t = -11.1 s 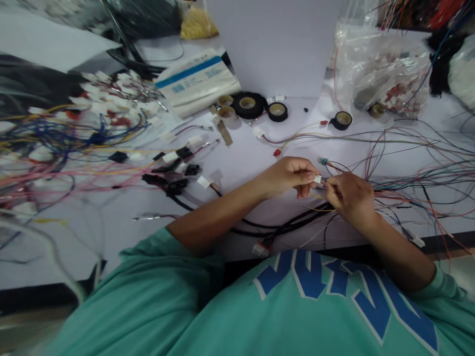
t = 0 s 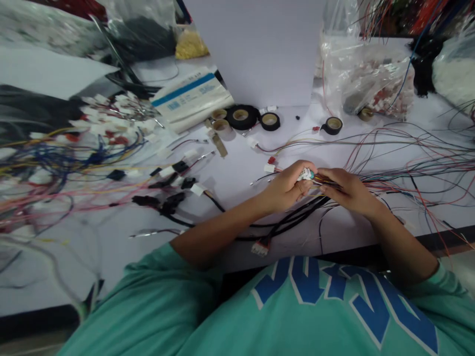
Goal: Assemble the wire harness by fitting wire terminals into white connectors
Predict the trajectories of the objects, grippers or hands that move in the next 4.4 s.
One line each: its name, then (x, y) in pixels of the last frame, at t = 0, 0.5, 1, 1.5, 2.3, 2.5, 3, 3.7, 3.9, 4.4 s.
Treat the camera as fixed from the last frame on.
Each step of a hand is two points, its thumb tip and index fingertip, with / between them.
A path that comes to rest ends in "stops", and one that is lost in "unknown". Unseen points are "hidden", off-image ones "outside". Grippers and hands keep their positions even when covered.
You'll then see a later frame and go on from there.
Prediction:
wire harness with white connectors: (329, 188) (329, 185) (328, 185) (332, 185) (334, 185) (338, 185) (340, 185) (339, 186) (337, 185) (331, 186)
left hand: (317, 182)/(313, 176) (312, 171)/(307, 168) (308, 170)/(301, 168) (307, 172)/(300, 168) (300, 174)/(299, 171) (300, 175)/(299, 172) (302, 174)/(299, 171) (303, 175)/(300, 172) (301, 177)/(301, 174) (298, 193)/(301, 192)
right hand: (318, 190)/(308, 178) (328, 181)/(330, 188) (330, 177)/(327, 182) (353, 192)/(343, 189) (373, 185)/(370, 185) (384, 188)/(384, 191) (381, 185)/(376, 186) (376, 190)/(392, 190) unknown

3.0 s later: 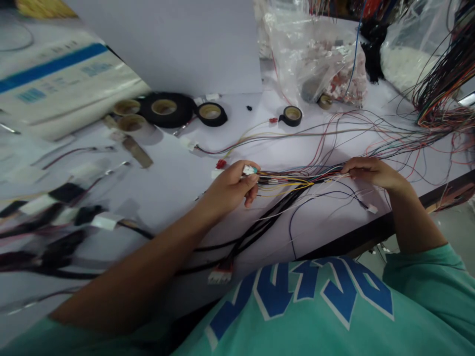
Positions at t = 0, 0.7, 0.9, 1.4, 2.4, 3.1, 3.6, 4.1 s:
wire harness with white connectors: (307, 181) (305, 182) (303, 181) (298, 183) (303, 195) (302, 192) (302, 190) (300, 187)
left hand: (261, 176)/(258, 173) (262, 176)/(260, 173) (261, 179)/(262, 176) (262, 197)/(267, 195) (266, 216)/(267, 216) (266, 204)/(265, 208) (258, 207)/(258, 203) (261, 186)/(266, 184)
right hand: (347, 174)/(342, 176) (342, 181)/(357, 179) unknown

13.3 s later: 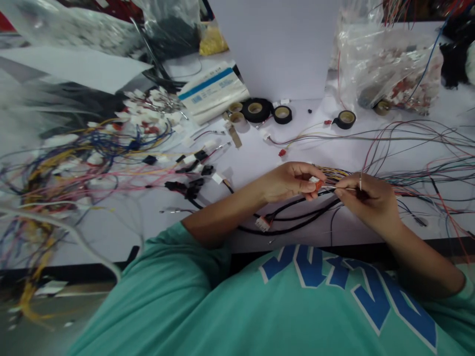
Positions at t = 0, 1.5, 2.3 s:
wire harness with white connectors: (338, 184) (340, 185) (351, 185)
left hand: (323, 193)/(324, 182) (332, 199)/(329, 186) (327, 195)/(326, 185)
right hand: (337, 189)/(335, 197) (333, 191)/(336, 205) (370, 169)/(365, 174)

